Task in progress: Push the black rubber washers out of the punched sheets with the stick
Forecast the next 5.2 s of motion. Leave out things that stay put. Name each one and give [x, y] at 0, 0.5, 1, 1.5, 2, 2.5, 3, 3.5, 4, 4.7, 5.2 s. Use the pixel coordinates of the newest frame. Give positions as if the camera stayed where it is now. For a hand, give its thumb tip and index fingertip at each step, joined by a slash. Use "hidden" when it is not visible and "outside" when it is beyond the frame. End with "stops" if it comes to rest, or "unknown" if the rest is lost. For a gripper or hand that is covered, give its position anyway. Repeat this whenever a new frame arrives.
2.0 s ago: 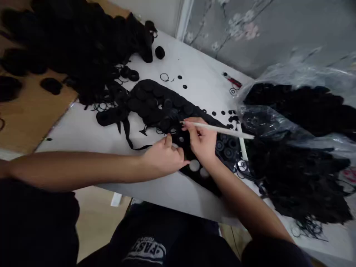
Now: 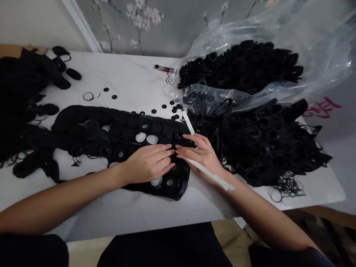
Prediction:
long white stick: [206, 172] [203, 176] [212, 161] [210, 147] [240, 151] [209, 162] [191, 161] [221, 156] [216, 146] [206, 174] [217, 154]
black punched rubber sheet: [123, 147] [123, 147] [123, 147] [123, 147] [124, 146] [126, 144] [124, 139] [125, 139] [124, 140] stops
left hand: [173, 164]/[172, 160] [176, 171]/[174, 159] [179, 185]/[177, 158] [177, 167]/[174, 158] [176, 145]/[178, 147] [179, 141]/[177, 145] [175, 140]/[177, 142] [173, 140]/[173, 143] [173, 141]/[173, 144] [173, 141]/[173, 144] [176, 140]/[177, 143]
right hand: [181, 155]/[175, 156] [181, 153]/[173, 152] [186, 145]/[177, 146] [183, 146]/[177, 148] [201, 143]/[197, 133] [189, 147]/[189, 142] [178, 148]/[183, 144] [213, 139]/[198, 123] [184, 145]/[179, 144] [181, 153]/[173, 147] [186, 145]/[177, 141]

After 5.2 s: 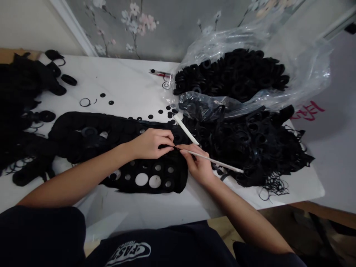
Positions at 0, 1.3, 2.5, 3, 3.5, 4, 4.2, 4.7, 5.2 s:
long white stick: [210, 159] [193, 171] [185, 169] [188, 165] [184, 174] [186, 187] [186, 185] [190, 180] [202, 179]
black punched rubber sheet: [121, 150] [123, 152] [120, 151] [117, 154] [117, 154] [116, 154] [117, 153] stops
left hand: [173, 146]/[174, 148] [178, 148]/[180, 147] [172, 143]/[174, 144] [170, 145]/[172, 147] [168, 149]/[172, 148] [169, 148]/[174, 151] [179, 153]/[175, 153] [173, 149]/[174, 151] [172, 186]/[170, 187]
right hand: [183, 151]/[174, 148] [177, 152]/[186, 151] [172, 151]/[175, 146] [172, 150]/[174, 148] [175, 150]/[176, 150] [180, 157]/[178, 160] [179, 158]/[177, 160] [177, 158]/[178, 154] [180, 158]/[186, 162]

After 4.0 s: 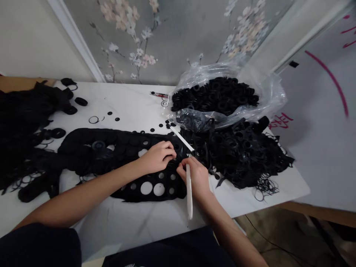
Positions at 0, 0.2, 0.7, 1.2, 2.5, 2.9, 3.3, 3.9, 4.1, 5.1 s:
long white stick: [189, 191] [189, 190] [192, 184] [203, 182] [176, 129] [194, 160] [191, 163] [172, 153] [168, 158] [135, 175]
black punched rubber sheet: [125, 163] [126, 162] [127, 161] [130, 162] [129, 163] [130, 162] [129, 167] [140, 152] stops
white pencil-like stick with dark tip: [182, 139] [182, 139] [182, 139] [182, 139] [150, 115] stops
left hand: [172, 155]/[176, 159] [180, 160]/[177, 160] [176, 156]/[175, 158] [177, 188]/[176, 189] [174, 157]/[175, 159] [173, 165]/[174, 169] [129, 136]/[115, 110] [117, 169]/[112, 139] [107, 166]/[96, 139] [87, 154]/[96, 156]
right hand: [181, 164]/[180, 167] [180, 164]/[179, 167] [179, 164]/[180, 161] [182, 164]/[188, 167] [163, 119]/[169, 121] [179, 152]/[187, 147] [179, 151]/[186, 144] [149, 136]/[149, 135] [140, 146]/[136, 139] [129, 154]/[123, 158]

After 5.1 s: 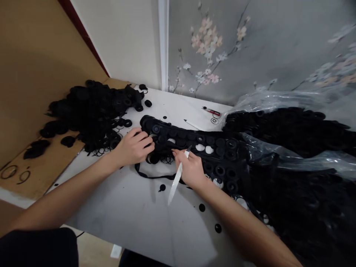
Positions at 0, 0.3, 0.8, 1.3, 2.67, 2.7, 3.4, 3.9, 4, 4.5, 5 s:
long white stick: [177, 178] [177, 177] [179, 174] [183, 178] [203, 161] [202, 161] [202, 160] [199, 172] [196, 177] [190, 191] [248, 149]
left hand: [148, 144]/[152, 147] [148, 153]/[154, 153] [162, 158]/[162, 161] [168, 160]/[166, 153] [168, 163]/[170, 152] [168, 163]/[170, 152] [168, 163]/[170, 153] [168, 162]/[169, 152] [169, 162]/[169, 152] [170, 161]/[170, 150] [168, 166]/[173, 145]
right hand: [177, 156]/[171, 157] [177, 154]/[173, 158] [174, 154]/[180, 160] [176, 158]/[181, 167] [174, 160]/[174, 160] [175, 160]/[174, 160] [175, 160]/[174, 160] [173, 163]/[170, 163] [172, 164]/[169, 165] [174, 162]/[171, 165] [212, 140]/[215, 147]

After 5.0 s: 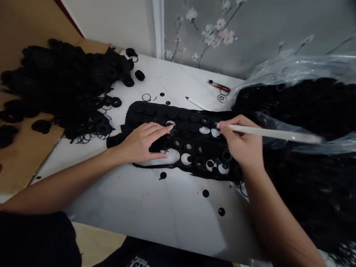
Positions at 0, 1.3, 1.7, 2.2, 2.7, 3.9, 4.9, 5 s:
long white stick: [270, 133] [189, 157] [183, 174] [177, 203] [285, 168] [192, 134] [203, 134] [186, 133]
left hand: [166, 153]/[172, 129] [154, 163]/[154, 153] [155, 162]/[155, 152] [154, 158]/[157, 149] [152, 156]/[154, 142] [153, 143]/[154, 131] [149, 153]/[150, 130] [144, 154]/[143, 135]
right hand: [221, 122]/[224, 130] [156, 159]/[154, 159] [152, 164]/[151, 164] [158, 161]/[151, 165] [251, 159]/[250, 154] [160, 141]/[156, 141] [167, 131]/[163, 132] [152, 139]/[147, 140]

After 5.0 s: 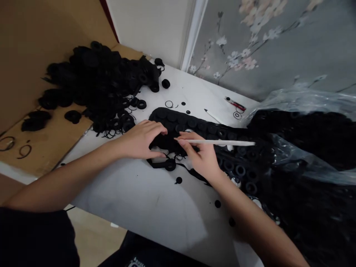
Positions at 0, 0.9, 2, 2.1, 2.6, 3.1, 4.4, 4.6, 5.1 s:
long white stick: [215, 142] [199, 134] [180, 162] [185, 164] [197, 169] [251, 172] [194, 122] [193, 121] [185, 130]
black punched rubber sheet: [209, 149] [203, 148] [204, 150] [204, 150] [204, 149] [205, 149] [202, 147] stops
left hand: [165, 155]/[167, 137] [165, 148]/[165, 139] [166, 149]/[165, 140] [167, 149]/[166, 139] [166, 148]/[166, 138] [168, 152]/[172, 137] [160, 136]/[159, 136] [160, 136]/[160, 137] [149, 127]/[144, 126]
right hand: [181, 142]/[176, 142] [172, 139]/[168, 143] [166, 148]/[162, 148] [167, 148]/[162, 148] [180, 139]/[171, 139] [209, 185]/[203, 185] [169, 126]/[165, 131] [168, 125]/[165, 132] [158, 137]/[157, 137]

